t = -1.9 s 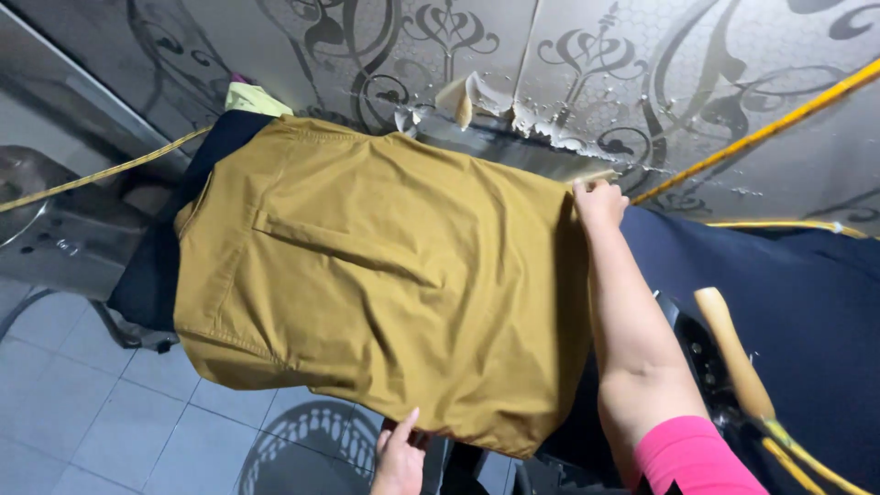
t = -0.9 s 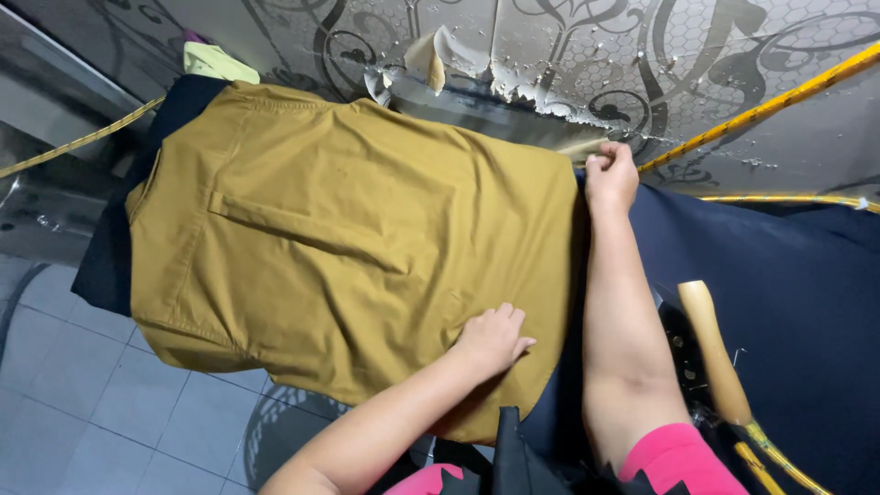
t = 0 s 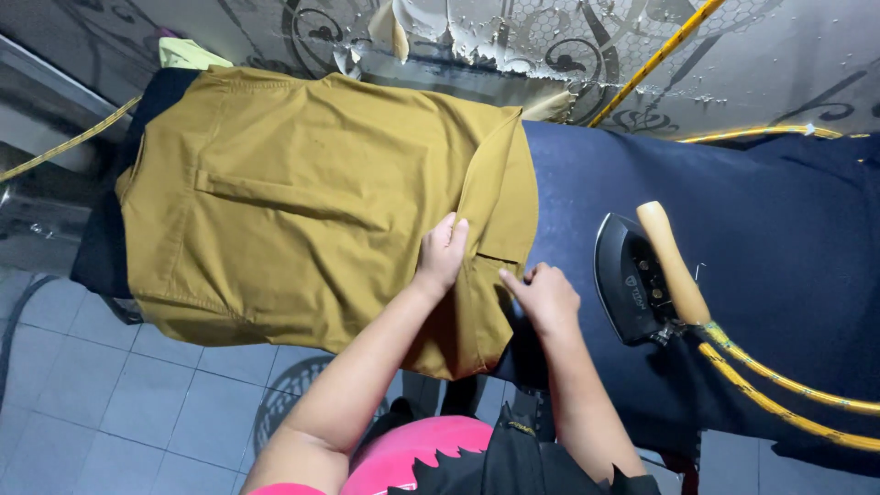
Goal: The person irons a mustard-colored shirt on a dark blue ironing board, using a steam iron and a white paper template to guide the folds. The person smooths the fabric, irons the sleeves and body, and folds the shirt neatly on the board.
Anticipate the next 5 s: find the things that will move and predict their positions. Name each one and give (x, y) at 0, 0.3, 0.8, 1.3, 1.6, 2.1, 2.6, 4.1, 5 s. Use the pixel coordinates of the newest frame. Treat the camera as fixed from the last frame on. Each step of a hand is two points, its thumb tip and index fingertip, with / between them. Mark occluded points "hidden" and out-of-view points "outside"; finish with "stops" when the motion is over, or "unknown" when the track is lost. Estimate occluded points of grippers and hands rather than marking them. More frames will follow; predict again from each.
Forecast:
mustard-colored shirt: (330, 220) (328, 213) (317, 210) (336, 219) (350, 235) (350, 228) (345, 231) (355, 218) (355, 218)
black steam iron with wooden handle: (646, 278) (646, 278) (646, 278) (646, 278) (646, 278) (646, 278) (646, 278) (638, 271) (334, 160)
left hand: (464, 221)/(461, 217) (468, 226)/(471, 222) (473, 231)/(475, 232) (502, 369)/(499, 337) (462, 227)/(465, 210) (384, 128)/(374, 104) (335, 69)/(336, 66) (462, 309)/(458, 279) (153, 134)/(139, 127)
right hand: (499, 273)/(529, 286) (506, 277)/(511, 269) (503, 220)/(514, 230) (520, 251)/(533, 253) (547, 150)/(554, 155) (531, 95)/(541, 101) (513, 102)/(533, 114) (645, 256)/(675, 273) (346, 152)/(368, 141)

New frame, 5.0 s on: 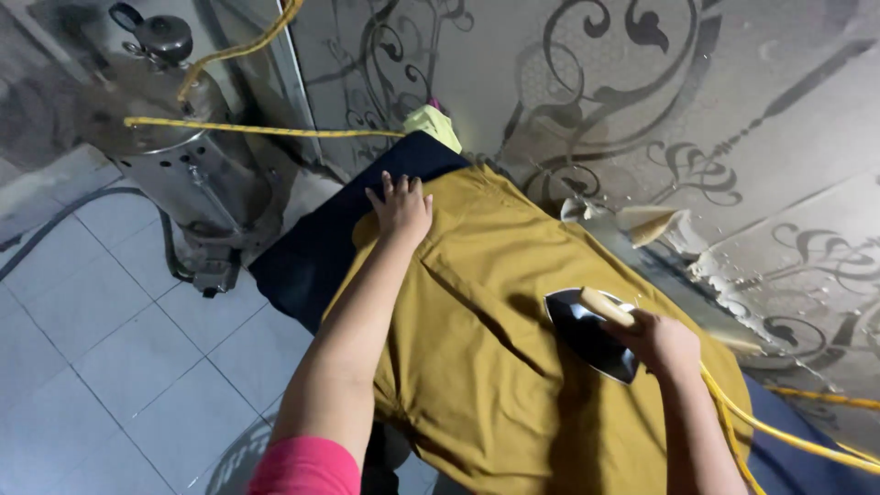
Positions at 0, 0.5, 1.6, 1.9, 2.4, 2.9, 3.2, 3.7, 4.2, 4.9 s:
mustard-colored shirt: (529, 351) (528, 352) (533, 335) (535, 338) (539, 339) (546, 329) (549, 333) (554, 335) (551, 340) (541, 342)
black steam iron with wooden handle: (601, 330) (604, 294) (497, 213) (489, 220) (505, 223) (467, 263) (494, 300) (450, 267) (411, 354) (536, 438)
left hand: (430, 197)/(417, 182) (484, 160)/(475, 164) (408, 199)/(396, 197) (403, 207)/(392, 205) (369, 228)/(354, 239) (380, 279)/(371, 284) (371, 274)/(366, 281) (381, 365)/(371, 361) (340, 382)/(341, 390) (405, 395)/(392, 375)
right hand: (612, 328)/(629, 326) (609, 288)/(632, 298) (500, 202)/(520, 193) (487, 207)/(511, 206) (506, 226)/(531, 216) (473, 259)/(491, 246) (499, 300)/(516, 287) (449, 265)/(472, 258) (412, 348)/(425, 319) (546, 443)/(566, 424)

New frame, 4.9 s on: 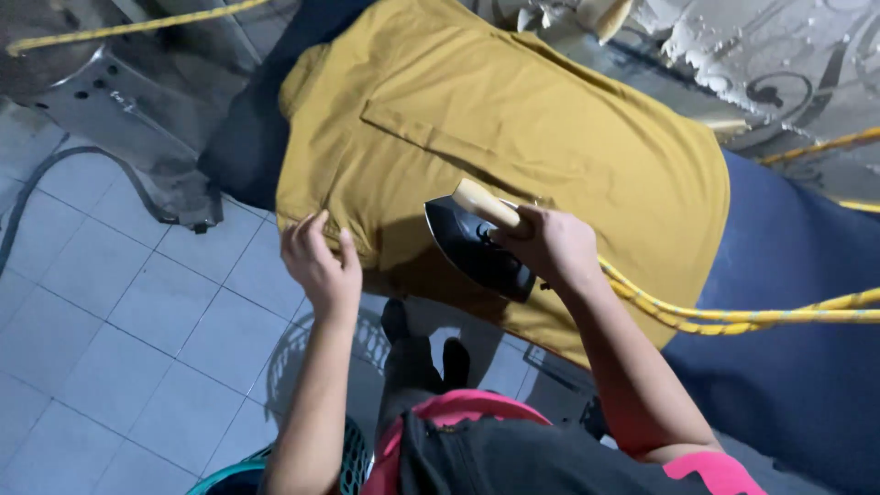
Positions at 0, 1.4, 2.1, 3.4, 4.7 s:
mustard-colored shirt: (502, 172) (470, 97) stops
black steam iron with wooden handle: (488, 243) (611, 223) (744, 275) stops
white paper folding template: hidden hidden hidden outside (519, 101)
left hand: (346, 228)/(325, 211) (545, 250)/(561, 228) (606, 333)/(619, 302) (584, 476)/(583, 463) (422, 82)/(420, 71)
right hand: (496, 243)/(515, 223) (657, 215)/(666, 212) (770, 309)/(853, 306) outside (565, 168)/(592, 147)

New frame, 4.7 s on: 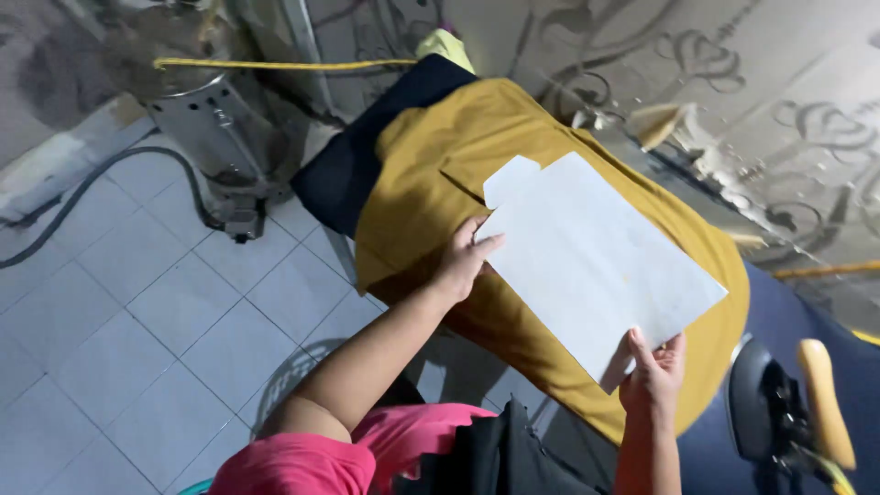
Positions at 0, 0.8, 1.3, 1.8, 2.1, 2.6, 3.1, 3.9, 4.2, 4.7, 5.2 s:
mustard-colored shirt: (550, 247) (550, 247) (550, 247) (550, 247) (577, 280) (614, 322) (601, 303) (588, 278) (596, 273) (595, 269) (583, 267)
white paper folding template: (594, 264) (454, 238) (458, 227) (469, 210) stops
left hand: (501, 237)/(497, 224) (388, 225)/(377, 229) (444, 245)/(440, 214) (499, 352)/(503, 344) (481, 398)/(485, 391) (484, 370)/(464, 371) (546, 253)/(535, 260) (572, 297)/(566, 283) (577, 295)/(571, 283) (600, 305)/(593, 298) (582, 295)/(573, 283)
right hand: (637, 331)/(662, 312) (502, 269)/(534, 257) (485, 266)/(509, 246) (540, 405)/(564, 369) outside/(702, 492) outside/(685, 491) (745, 393)/(740, 399) (720, 374)/(727, 387) (728, 368)/(743, 379) (595, 353)/(607, 324) (751, 402)/(798, 378)

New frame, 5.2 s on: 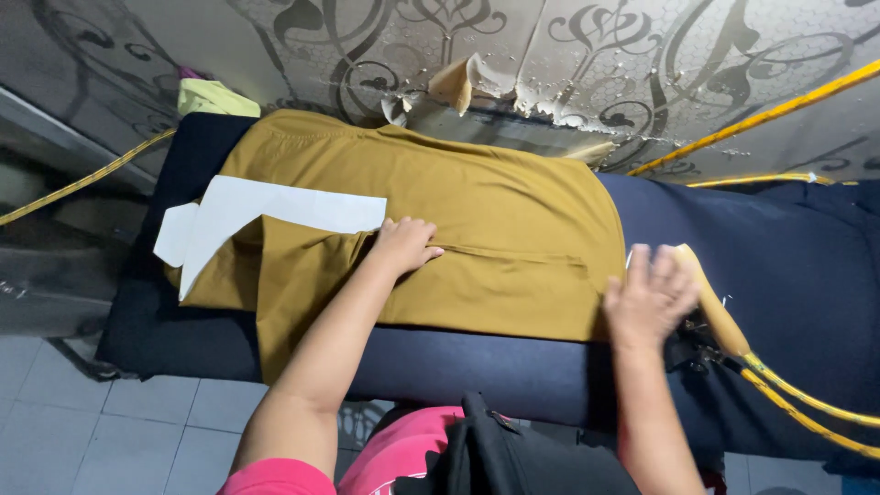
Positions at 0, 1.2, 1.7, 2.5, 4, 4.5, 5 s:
mustard-colored shirt: (413, 231) (409, 228) (408, 229) (412, 226) (420, 254) (416, 241) (377, 258)
black steam iron with wooden handle: (687, 309) (472, 280) (622, 300) (496, 276) (602, 304) (624, 323) (552, 343)
left hand: (440, 250)/(430, 240) (364, 233)/(363, 233) (373, 224)/(368, 226) (369, 221)/(365, 223) (388, 330)/(375, 310) (278, 354)/(262, 361) (286, 284)/(280, 290)
right hand: (617, 285)/(642, 249) (478, 274)/(498, 264) (623, 299)/(645, 302) (501, 268)/(517, 256) (603, 309)/(632, 289) (631, 301)/(669, 312) (305, 352)/(322, 315)

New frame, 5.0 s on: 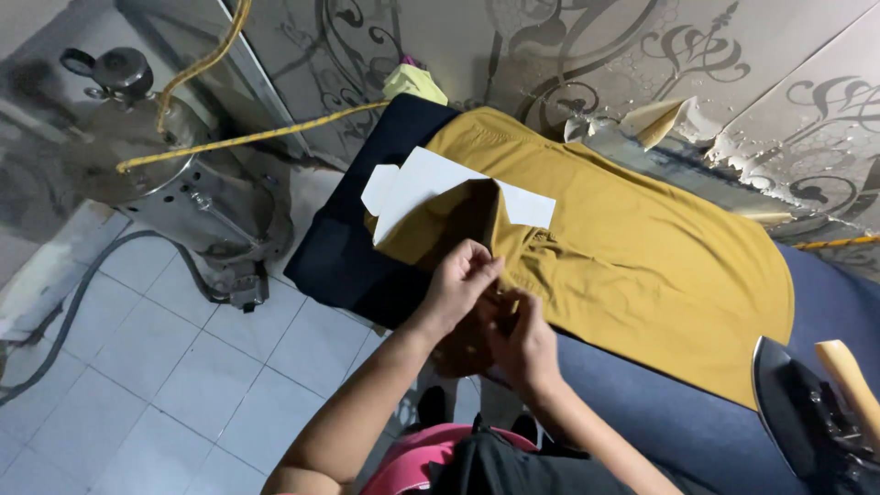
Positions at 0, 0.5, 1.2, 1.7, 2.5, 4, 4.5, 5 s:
mustard-colored shirt: (584, 261) (567, 234) (554, 241) (561, 248) (577, 251) (576, 232) (573, 237) (593, 248)
left hand: (500, 259)/(488, 262) (478, 233)/(467, 204) (457, 215)/(439, 195) (469, 207)/(439, 177) (434, 228)/(441, 231) (538, 281)/(507, 223) (538, 279)/(504, 222) (444, 254)/(466, 222)
right hand: (488, 324)/(516, 297) (617, 82)/(627, 15) (545, 225)/(551, 207) (776, 1)/(767, 5) (804, 341)/(794, 348) (538, 243)/(538, 239) (552, 202)/(559, 183) (717, 374)/(749, 390)

